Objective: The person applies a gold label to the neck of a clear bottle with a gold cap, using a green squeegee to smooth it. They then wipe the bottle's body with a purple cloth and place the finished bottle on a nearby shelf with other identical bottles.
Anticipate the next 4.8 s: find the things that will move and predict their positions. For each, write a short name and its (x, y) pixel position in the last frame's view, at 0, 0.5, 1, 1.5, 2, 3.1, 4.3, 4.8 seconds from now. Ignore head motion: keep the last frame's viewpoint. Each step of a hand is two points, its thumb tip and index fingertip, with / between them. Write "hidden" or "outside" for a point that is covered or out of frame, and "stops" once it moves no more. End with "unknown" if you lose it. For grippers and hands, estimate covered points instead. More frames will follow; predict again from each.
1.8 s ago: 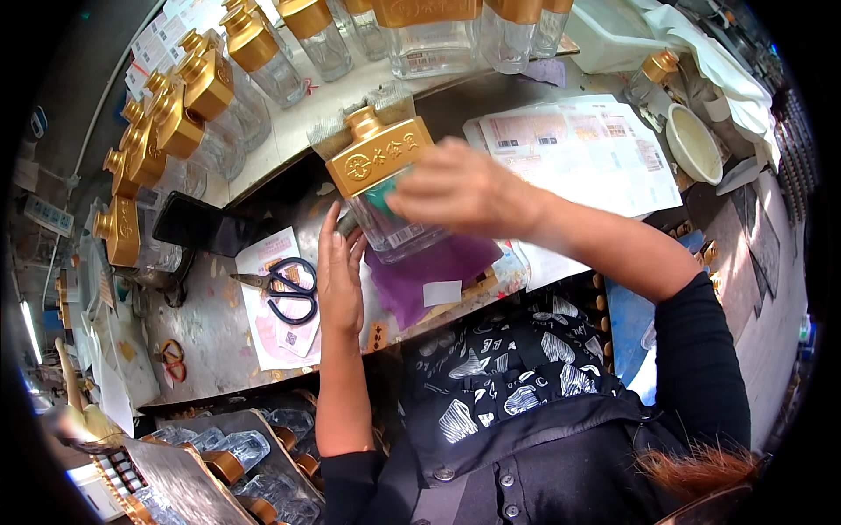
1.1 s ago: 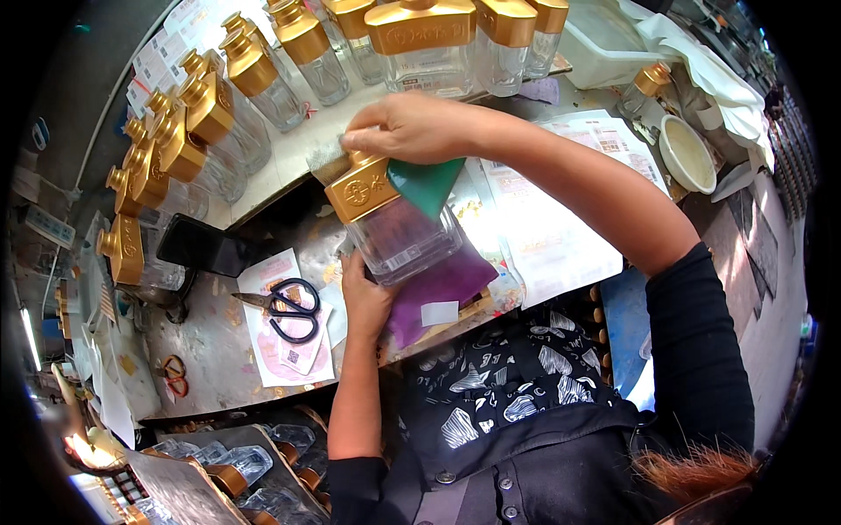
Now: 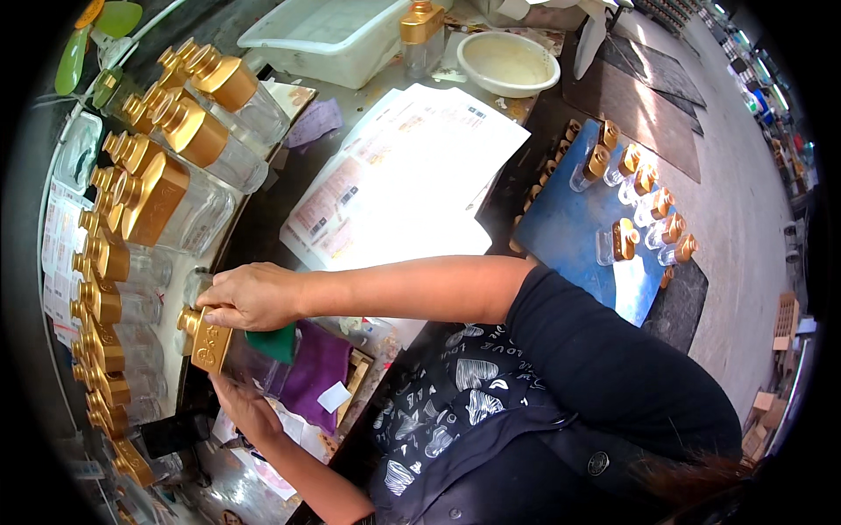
green squeegee: (273, 343) (445, 202) (522, 290) (519, 269) (516, 249) (482, 248) (336, 336) (345, 337)
glossy white decal sheet: (407, 197) (407, 197) (405, 214) (400, 213) (399, 212) (378, 223) stops
clear decal with red and gold print: hidden hidden hidden (462, 237) (467, 232) (438, 242) (274, 352) (276, 355)
left hand: (219, 368)/(209, 352) (219, 370)/(215, 355) (219, 383)/(216, 361) (225, 384)/(218, 362) (231, 387)/(223, 367) (234, 388)/(225, 367) (245, 366)/(221, 349) (268, 378)/(230, 356)
right hand: (213, 324)/(202, 307) (429, 163)/(407, 151) (490, 246)/(470, 219) (483, 215)/(489, 212) (483, 220)/(496, 227) (434, 229)/(434, 229) (273, 344)/(295, 312) (283, 349)/(298, 321)

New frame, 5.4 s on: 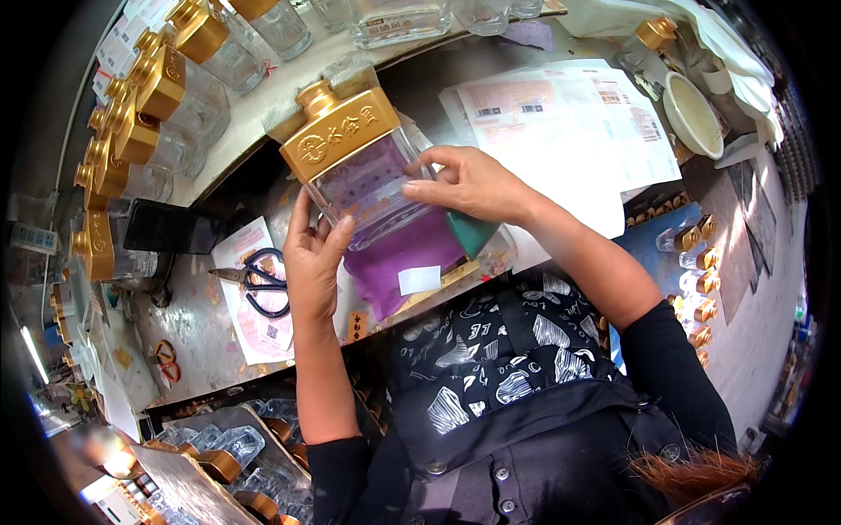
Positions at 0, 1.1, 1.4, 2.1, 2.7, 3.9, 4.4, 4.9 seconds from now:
green squeegee: (470, 232) (473, 231) (490, 172) (425, 167) (389, 135) (352, 179) (357, 209) (581, 239)
rolled grey cloth: hidden hidden hidden hidden hidden hidden (285, 219) (258, 211)
left hand: (349, 218)/(314, 183) (327, 215)/(316, 185) (357, 223)/(315, 188) (360, 225)/(317, 187) (350, 204)/(314, 174) (363, 242)/(315, 184) (297, 252)/(275, 201) (245, 223)/(243, 198)
right hand: (409, 195)/(421, 177) (414, 194)/(416, 174) (493, 122)/(467, 144) (424, 171)/(441, 136) (411, 140)/(397, 125) (391, 215)/(360, 208) (397, 244)/(388, 236) (564, 170)/(557, 183)

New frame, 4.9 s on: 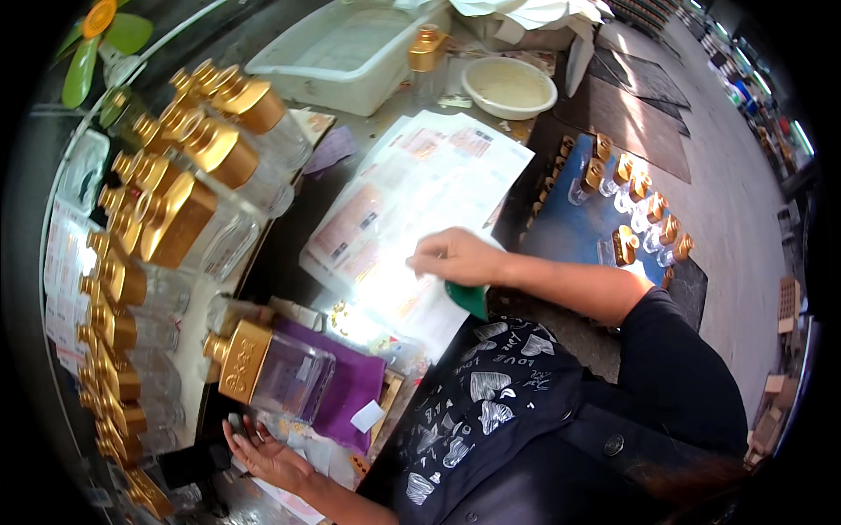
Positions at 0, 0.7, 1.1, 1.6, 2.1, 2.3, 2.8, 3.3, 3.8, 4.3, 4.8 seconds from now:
green squeegee: (468, 298) (452, 268) (459, 265) (549, 304) (523, 298) (519, 295) (526, 274) (531, 268) (538, 262) (482, 239) (279, 313)
rolled grey cloth: (238, 427) (263, 439) (256, 434) (240, 436) (240, 445) (240, 441) (244, 446) (242, 449) (241, 445) (216, 412) (191, 350)
small decal with red lettering: hidden hidden hidden (478, 263) (478, 263) (478, 263) (480, 264) (486, 263) (494, 259) (403, 242) (214, 352)
left hand: (235, 440)/(223, 422) (238, 437)/(231, 425) (231, 431)/(224, 419) (218, 433)/(210, 421) (221, 442)/(212, 426) (220, 438)/(210, 423) (224, 443)/(213, 428) (223, 447)/(214, 432) (220, 444)/(212, 428) (201, 418)/(194, 399) (214, 354)/(215, 338)
right hand: (413, 262)/(420, 270) (412, 242)/(386, 240) (422, 238)/(391, 233) (513, 262)/(513, 262) (499, 253)/(501, 276) (492, 252)/(498, 278) (488, 249)/(499, 262) (490, 252)/(502, 259) (499, 250)/(503, 254) (418, 221)/(415, 235) (223, 337)/(233, 350)

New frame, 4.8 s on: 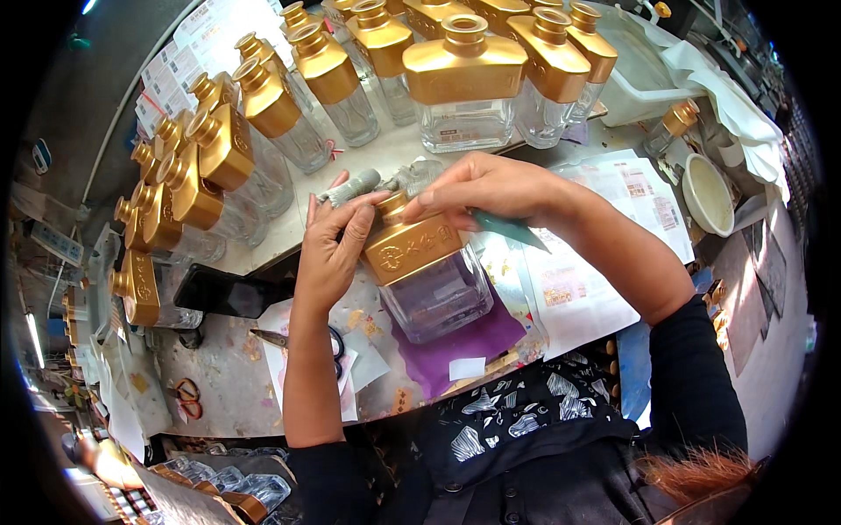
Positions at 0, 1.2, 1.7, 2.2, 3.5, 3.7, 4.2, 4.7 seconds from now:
green squeegee: (507, 228) (487, 227) (491, 214) (492, 213) (551, 250) (572, 257) (572, 264) (584, 262)
rolled grey cloth: (350, 188) (356, 184) (356, 182) (357, 182) (397, 191) (367, 232) (366, 236) (363, 172)
left hand: (380, 211)/(384, 196) (381, 218)/(382, 208) (382, 225)/(380, 208) (378, 229)/(375, 209) (426, 237)/(441, 195) (385, 267)/(397, 230) (386, 263)/(395, 222) (384, 202)/(383, 183)
right hand: (427, 205)/(412, 223) (418, 210)/(424, 206) (425, 209)/(454, 178) (425, 205)/(451, 177) (508, 190)/(523, 205) (536, 199)/(547, 213) (540, 207)/(551, 221) (556, 211)/(568, 224)

